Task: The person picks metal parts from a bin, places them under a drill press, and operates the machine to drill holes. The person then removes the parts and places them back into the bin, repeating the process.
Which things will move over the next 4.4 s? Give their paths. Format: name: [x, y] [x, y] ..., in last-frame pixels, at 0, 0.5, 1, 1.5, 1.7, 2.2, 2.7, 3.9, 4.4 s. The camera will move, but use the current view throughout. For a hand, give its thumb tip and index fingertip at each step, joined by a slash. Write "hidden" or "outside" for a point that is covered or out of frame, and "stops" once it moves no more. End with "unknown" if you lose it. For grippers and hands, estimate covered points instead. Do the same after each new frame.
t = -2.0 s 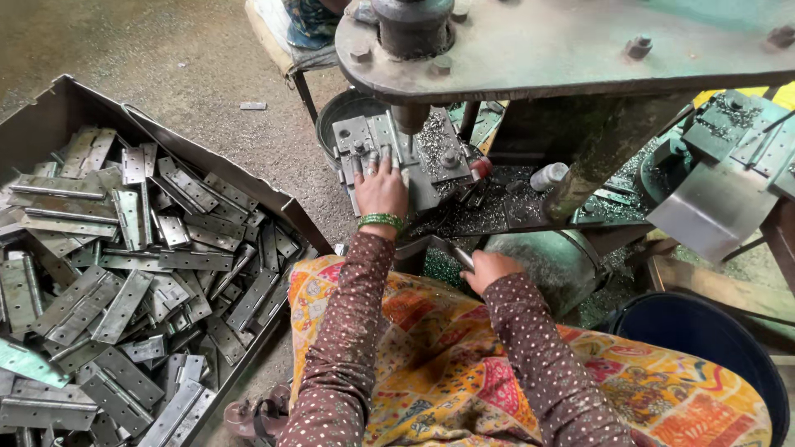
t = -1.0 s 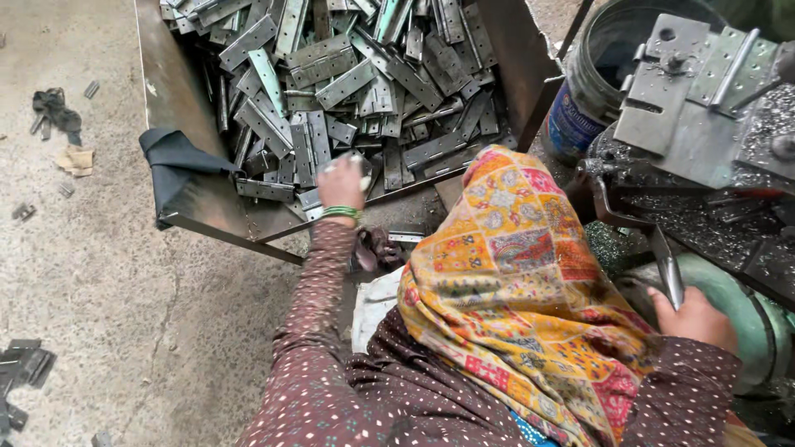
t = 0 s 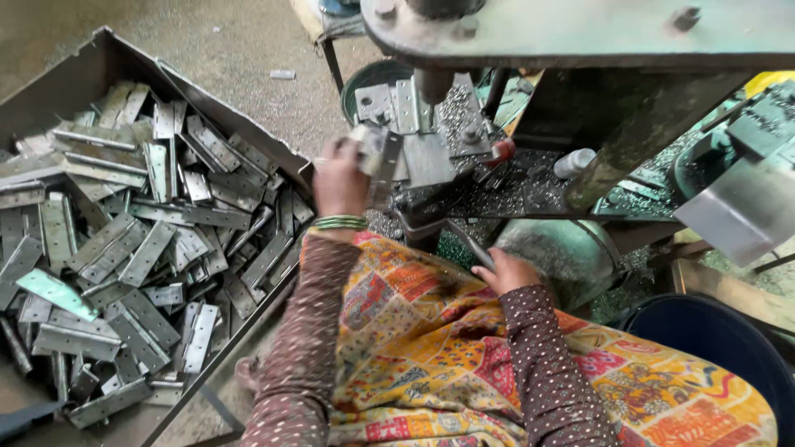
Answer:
steel hinge: [376, 161] [415, 156] [420, 151] [416, 148] [415, 143] [415, 138] [413, 115] [420, 108] [412, 116]
left hand: [363, 165]/[360, 141] [435, 180]/[412, 165] [436, 175]/[417, 162] [425, 184]/[419, 168] [424, 171]/[418, 161] [425, 174]/[420, 159] [424, 167]/[421, 158] [417, 145]/[412, 144] [423, 197]/[421, 175]
right hand: [475, 269]/[491, 256] [470, 273]/[486, 257] [480, 268]/[496, 268] [473, 272]/[486, 268] [477, 264]/[492, 257] [472, 278]/[487, 273] [476, 275]/[490, 268] [472, 279]/[486, 263] [480, 236]/[492, 226]

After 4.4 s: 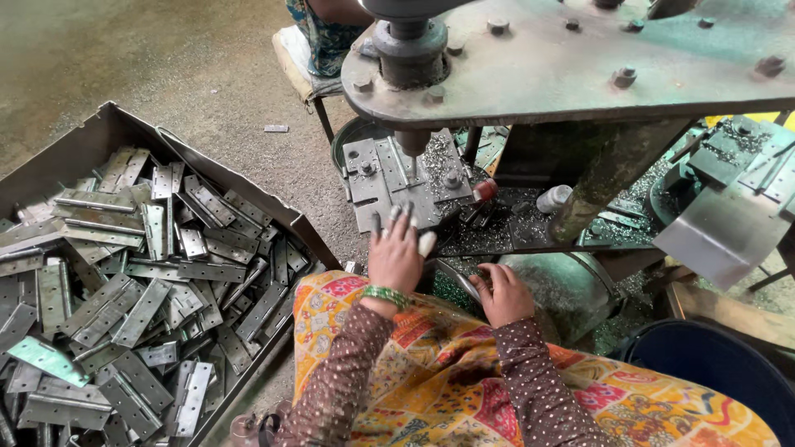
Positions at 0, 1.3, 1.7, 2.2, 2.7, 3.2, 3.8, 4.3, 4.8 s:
steel hinge: [400, 163] [398, 205] [416, 211] [411, 199] [409, 198] [410, 196] [407, 186] [403, 160] [403, 158]
left hand: [414, 238]/[411, 217] [410, 206]/[404, 193] [415, 240]/[401, 213] [420, 225]/[405, 212] [423, 233]/[405, 212] [411, 223]/[408, 211] [416, 221]/[409, 208] [414, 203]/[409, 197] [405, 193]/[403, 191]
right hand: [471, 274]/[483, 263] [479, 275]/[481, 268] [476, 279]/[479, 273] [469, 308]/[486, 302] [471, 305]/[482, 302] [470, 302]/[483, 296] [470, 316]/[484, 311] [475, 306]/[489, 301] [471, 296]/[490, 293]

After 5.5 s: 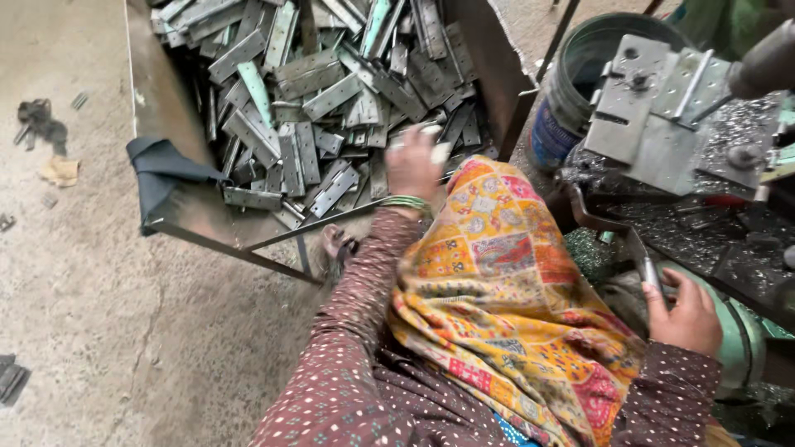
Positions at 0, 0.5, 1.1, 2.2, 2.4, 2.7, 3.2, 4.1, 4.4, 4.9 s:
metal drill press lever: [646, 267] [647, 268] [634, 271] [636, 268] [627, 271] [607, 280] [622, 283] [608, 276] [621, 273] [627, 269]
steel hinge: [333, 189] [323, 186] [509, 111] [672, 142] [676, 139] [676, 139] [680, 132] [673, 127] [681, 110] [689, 103]
left hand: [444, 149]/[431, 134] [327, 187]/[321, 172] [480, 124]/[482, 102] [660, 177]/[651, 144] [661, 174]/[645, 146] [641, 185]/[626, 166] [646, 164]/[648, 147] [636, 170]/[639, 150] [643, 159]/[647, 146] [635, 160]/[626, 158]
right hand: [647, 285]/[668, 284] [646, 288]/[666, 281] [629, 285]/[652, 276] [622, 299]/[645, 305] [617, 298]/[631, 307] [599, 299]/[615, 302] [611, 298]/[634, 301] [594, 297]/[614, 303] [611, 298]/[627, 304] [613, 290]/[633, 303]

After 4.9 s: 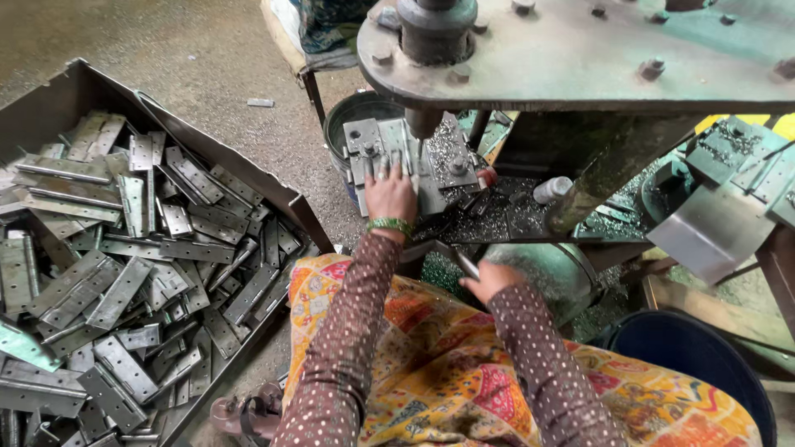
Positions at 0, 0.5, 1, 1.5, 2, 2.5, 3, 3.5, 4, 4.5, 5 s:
metal drill press lever: [462, 262] [458, 279] [461, 264] [465, 266] [468, 268] [461, 265] [458, 262] [452, 272] [456, 279] [458, 263] [460, 264]
steel hinge: [402, 145] [397, 139] [408, 153] [409, 158] [442, 213] [402, 181] [413, 184] [409, 176] [403, 167] [405, 152] [404, 148]
left hand: [406, 192]/[401, 193] [402, 171]/[398, 171] [434, 237]/[417, 206] [418, 202]/[403, 188] [429, 217]/[425, 216] [380, 203]/[402, 183] [425, 207]/[405, 190] [416, 206]/[403, 195] [409, 195]/[405, 180] [411, 191]/[408, 187] [402, 191]/[402, 188]
right hand: [464, 284]/[483, 282] [456, 298]/[474, 294] [467, 262]/[495, 237] [478, 255]/[495, 237] [477, 256]/[495, 236] [474, 257]/[488, 244] [460, 275]/[480, 255] [457, 301]/[470, 279] [469, 298]/[477, 292] [463, 284]/[478, 279] [465, 287]/[480, 282]

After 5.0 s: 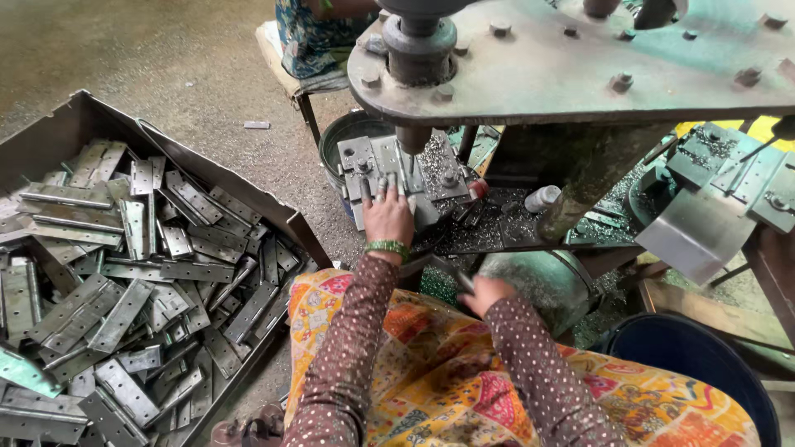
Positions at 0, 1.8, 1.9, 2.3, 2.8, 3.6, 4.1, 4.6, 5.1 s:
metal drill press lever: [457, 276] [453, 270] [452, 269] [466, 273] [471, 273] [468, 278] [465, 286] [470, 291] [463, 270]
steel hinge: [397, 165] [427, 152] [427, 152] [427, 152] [427, 152] [427, 152] [427, 152] hidden hidden
steel hinge: hidden hidden hidden [188, 341] [397, 190] [419, 194] [417, 185] [412, 184] [411, 171]
left hand: [398, 206]/[398, 204] [315, 259]/[309, 256] unknown
right hand: [462, 298]/[477, 293] [458, 291]/[476, 286] [455, 290]/[473, 285] [472, 293]/[490, 287] [474, 292]/[492, 283] [475, 298]/[488, 287] [474, 307]/[486, 299] [475, 312]/[486, 308] [475, 298]/[489, 292]

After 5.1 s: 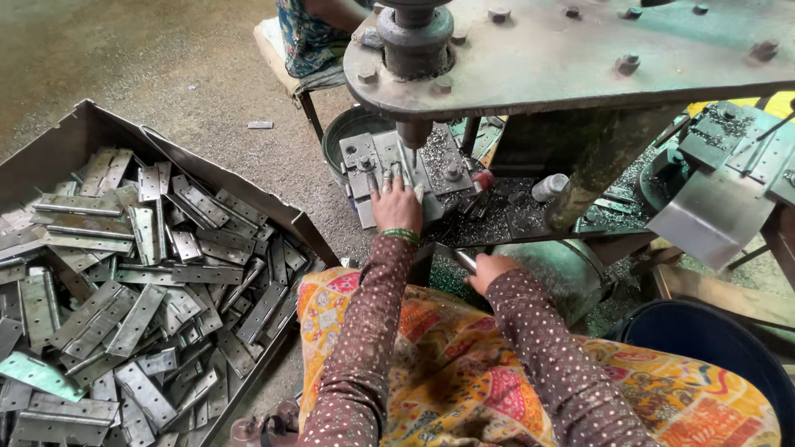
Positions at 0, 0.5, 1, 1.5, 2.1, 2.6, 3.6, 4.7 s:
metal drill press lever: [461, 258] [465, 277] [468, 279] [463, 264] [466, 265] [467, 265] [466, 273] [463, 275]
steel hinge: [402, 161] [400, 159] [400, 144] [403, 172] [431, 204] [378, 188] [410, 189] [402, 169]
left hand: [411, 201]/[409, 194] [410, 200]/[406, 198] [402, 185]/[400, 187] [427, 222]/[414, 203] [429, 227]/[423, 221] [407, 186]/[400, 175] [427, 205]/[405, 198] [408, 203]/[402, 189]
right hand: [473, 286]/[487, 280] [474, 299]/[486, 294] [474, 303]/[487, 292] [476, 262]/[491, 243] [477, 259]/[495, 240] [479, 259]/[495, 241] [471, 290]/[485, 268] [468, 293]/[481, 277]

